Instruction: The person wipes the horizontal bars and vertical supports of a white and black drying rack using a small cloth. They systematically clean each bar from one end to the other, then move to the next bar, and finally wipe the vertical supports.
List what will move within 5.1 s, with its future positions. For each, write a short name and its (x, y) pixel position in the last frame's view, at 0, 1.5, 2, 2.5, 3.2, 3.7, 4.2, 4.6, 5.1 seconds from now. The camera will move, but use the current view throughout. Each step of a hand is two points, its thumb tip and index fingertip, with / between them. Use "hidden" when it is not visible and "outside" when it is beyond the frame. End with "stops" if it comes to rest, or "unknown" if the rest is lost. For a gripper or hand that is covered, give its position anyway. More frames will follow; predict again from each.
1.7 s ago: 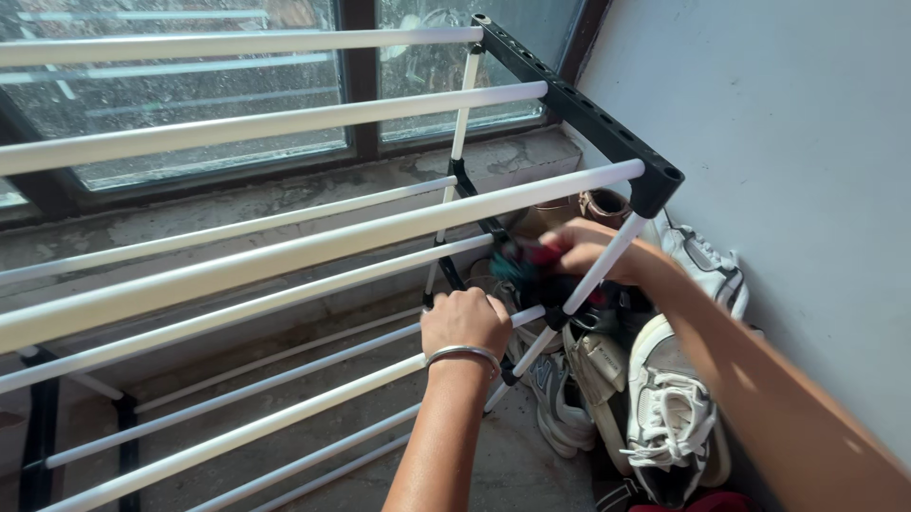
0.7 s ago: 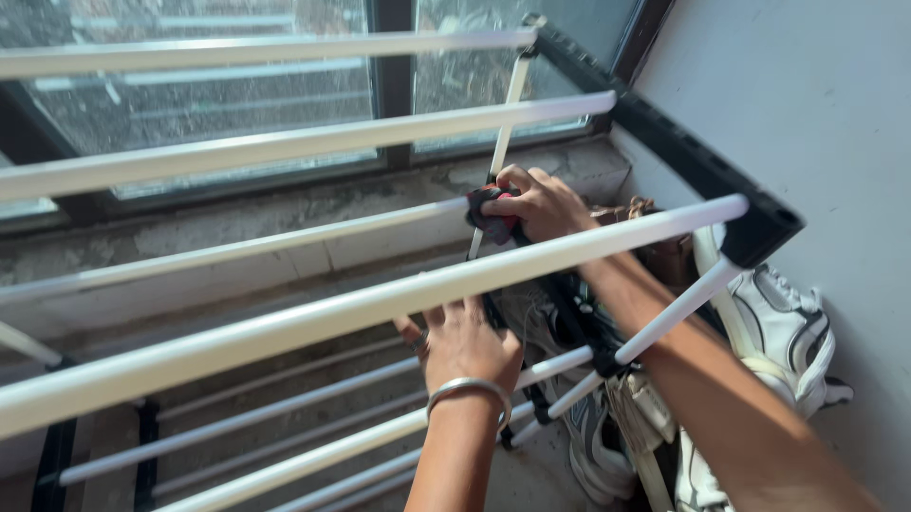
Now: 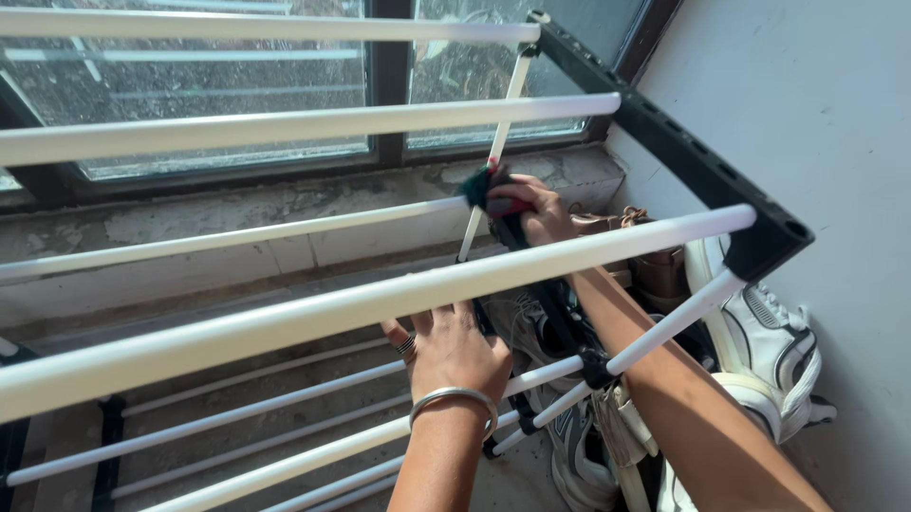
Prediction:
dark green and red cloth: (494, 192) (519, 434) (579, 268) (542, 265) (539, 284) (531, 282) (530, 280) (526, 282) (549, 282)
left hand: (497, 337)/(452, 280) outside (440, 322)/(451, 314) (501, 272)/(500, 256) (492, 275)/(498, 256) (493, 272)/(496, 261) (498, 270)/(497, 261) (498, 268)/(495, 260) (398, 307)/(386, 292)
right hand: (518, 213)/(490, 194) (530, 397)/(510, 362) (587, 281)/(601, 276) (537, 271)/(547, 274) (548, 280)/(551, 284) (540, 278)/(544, 283) (541, 280)/(542, 286) (536, 285)/(539, 293) (554, 281)/(569, 277)

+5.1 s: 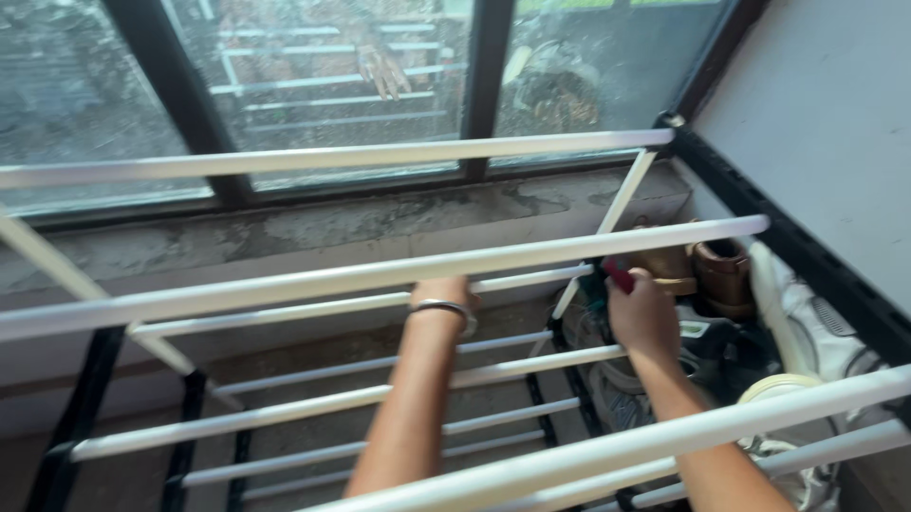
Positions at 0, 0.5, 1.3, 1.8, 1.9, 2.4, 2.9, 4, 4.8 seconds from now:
dark green and red cloth: (605, 280) (352, 304) (236, 340) (225, 347) (226, 346) (222, 351) (236, 239) (334, 314) (480, 253)
left hand: (473, 296)/(462, 283) (129, 314)/(121, 295) (136, 346)/(108, 315) (139, 352)/(110, 321) (139, 353)/(113, 321) (137, 355)/(107, 323) (132, 348)/(95, 313) (105, 343)/(92, 329) (232, 323)/(236, 275)
right hand: (610, 279)/(623, 277) (360, 306)/(340, 279) (211, 315)/(235, 302) (203, 316)/(216, 301) (203, 314)/(217, 298) (193, 321)/(203, 302) (246, 205)/(257, 212) (338, 310)/(334, 303) (497, 251)/(489, 236)

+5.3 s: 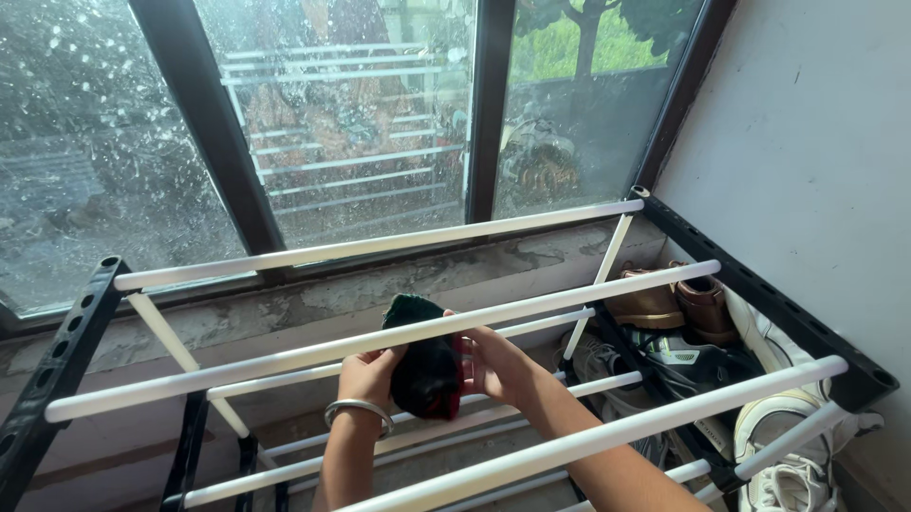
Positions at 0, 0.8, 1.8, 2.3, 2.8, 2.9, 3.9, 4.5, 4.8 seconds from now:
dark green and red cloth: (424, 361) (429, 362) (424, 353) (423, 359) (399, 356) (400, 353) (481, 330) (378, 361) (254, 390)
left hand: (403, 338)/(406, 343) (405, 358)/(387, 350) (379, 338)/(376, 326) (393, 360)/(395, 345) (367, 330)/(391, 336) (370, 332)/(391, 331) (226, 410)/(195, 384) (202, 425)/(203, 448) (204, 415)/(205, 445)
right hand: (455, 315)/(440, 326) (459, 327)/(438, 334) (450, 336)/(438, 326) (434, 335)/(428, 315) (403, 386)/(388, 350) (395, 389)/(387, 356) (479, 347)/(479, 325) (392, 366)/(375, 346) (270, 392)/(264, 373)

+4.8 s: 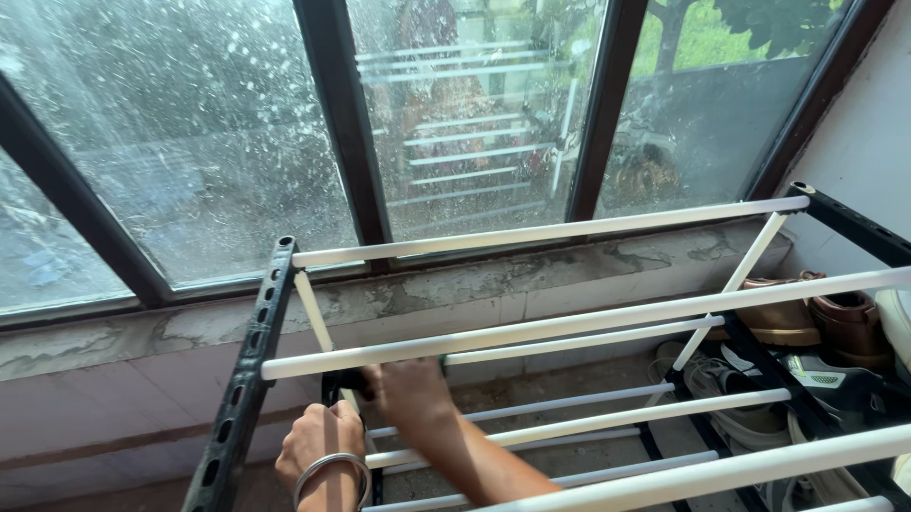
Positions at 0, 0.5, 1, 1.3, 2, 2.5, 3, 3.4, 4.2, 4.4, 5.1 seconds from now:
dark green and red cloth: (367, 381) (384, 391) (570, 374) (652, 360) (596, 388) (469, 370) (371, 385) (439, 376) (687, 331) (687, 333) (390, 373)
left hand: (333, 402)/(329, 430) (350, 411)/(350, 364) (334, 422)/(343, 371) (325, 431)/(333, 379) (334, 412)/(337, 379) (339, 414)/(335, 382) (339, 405)/(334, 354) (338, 398)/(330, 364) (329, 394)/(320, 383) (326, 394)/(318, 385) (350, 403)/(368, 356)
right hand: (381, 385)/(375, 365) (391, 375)/(386, 365) (583, 368)/(581, 359) (664, 352)/(661, 352) (570, 365)/(576, 352) (448, 374)/(448, 363) (361, 383)/(365, 380) (458, 371)/(470, 365) (691, 345)/(693, 323) (689, 346)/(685, 325) (407, 387)/(385, 353)

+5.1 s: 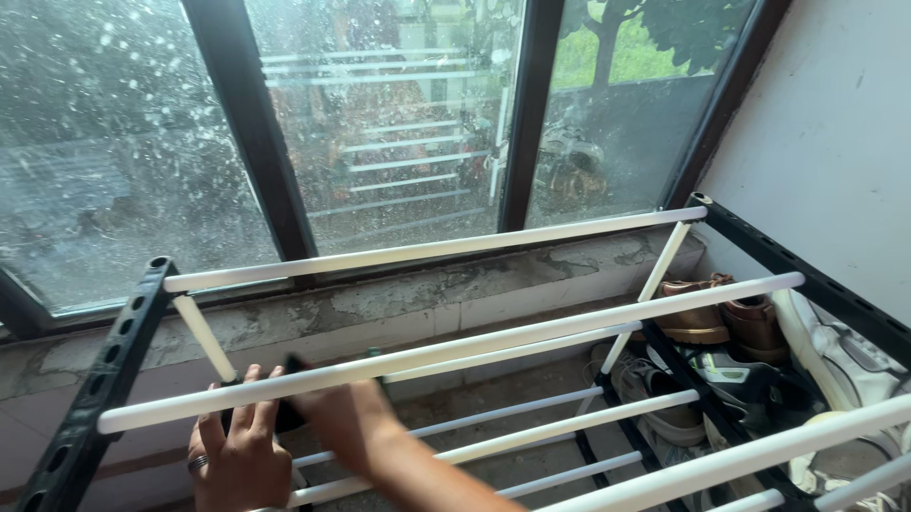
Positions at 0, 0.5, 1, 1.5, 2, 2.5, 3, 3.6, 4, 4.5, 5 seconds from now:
dark green and red cloth: (302, 391) (463, 370) (586, 343) (483, 377) (331, 395) (329, 390) (494, 366) (583, 347) (484, 371) (351, 389) (496, 375)
left hand: (255, 427)/(275, 374) (274, 430)/(312, 376) (276, 439)/(304, 380) (274, 437)/(279, 362) (270, 428)/(257, 371) (260, 422)/(244, 385) (266, 432)/(257, 389) (273, 433)/(260, 388) (277, 428)/(265, 393) (276, 414)/(265, 394) (257, 426)/(248, 395)
right hand: (321, 404)/(296, 369) (478, 368)/(469, 355) (607, 335)/(593, 331) (476, 374)/(476, 366) (293, 408)/(297, 393) (301, 397)/(295, 382) (486, 374)/(477, 358) (593, 354)/(585, 345) (474, 376)/(466, 364) (289, 410)/(285, 386) (459, 375)/(472, 360)

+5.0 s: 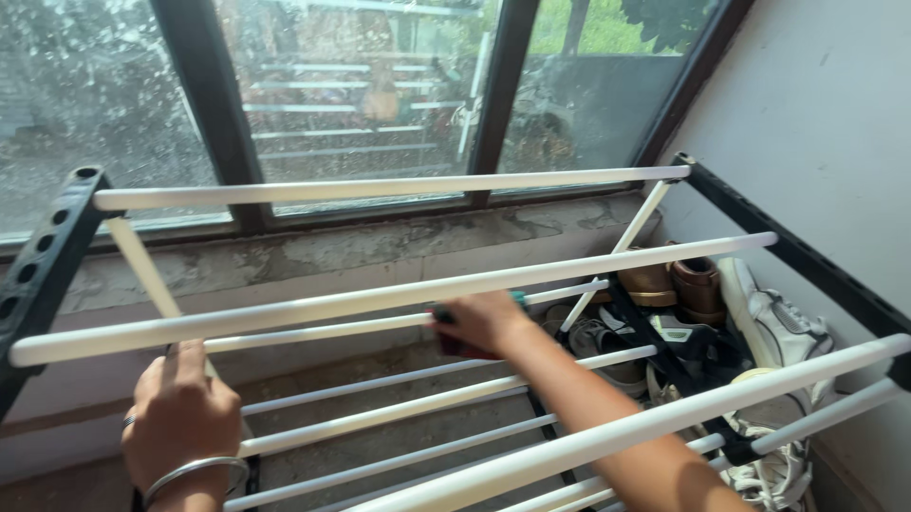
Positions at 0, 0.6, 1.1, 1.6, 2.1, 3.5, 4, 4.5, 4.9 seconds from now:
dark green and red cloth: (467, 326) (566, 301) (455, 311) (318, 328) (354, 325) (520, 301) (332, 329) (285, 338) (417, 322)
left hand: (207, 372)/(195, 339) (193, 383)/(184, 350) (206, 378)/(199, 343) (221, 357)/(202, 339) (217, 369)/(207, 341) (208, 374)/(199, 343) (203, 367)/(188, 331) (208, 365)/(185, 339) (201, 372)/(186, 340)
right hand: (429, 324)/(442, 310) (542, 307)/(553, 282) (441, 345)/(423, 303) (225, 359)/(218, 331) (311, 342)/(305, 321) (492, 315)/(483, 293) (286, 348)/(276, 323) (232, 354)/(222, 331) (384, 340)/(382, 313)

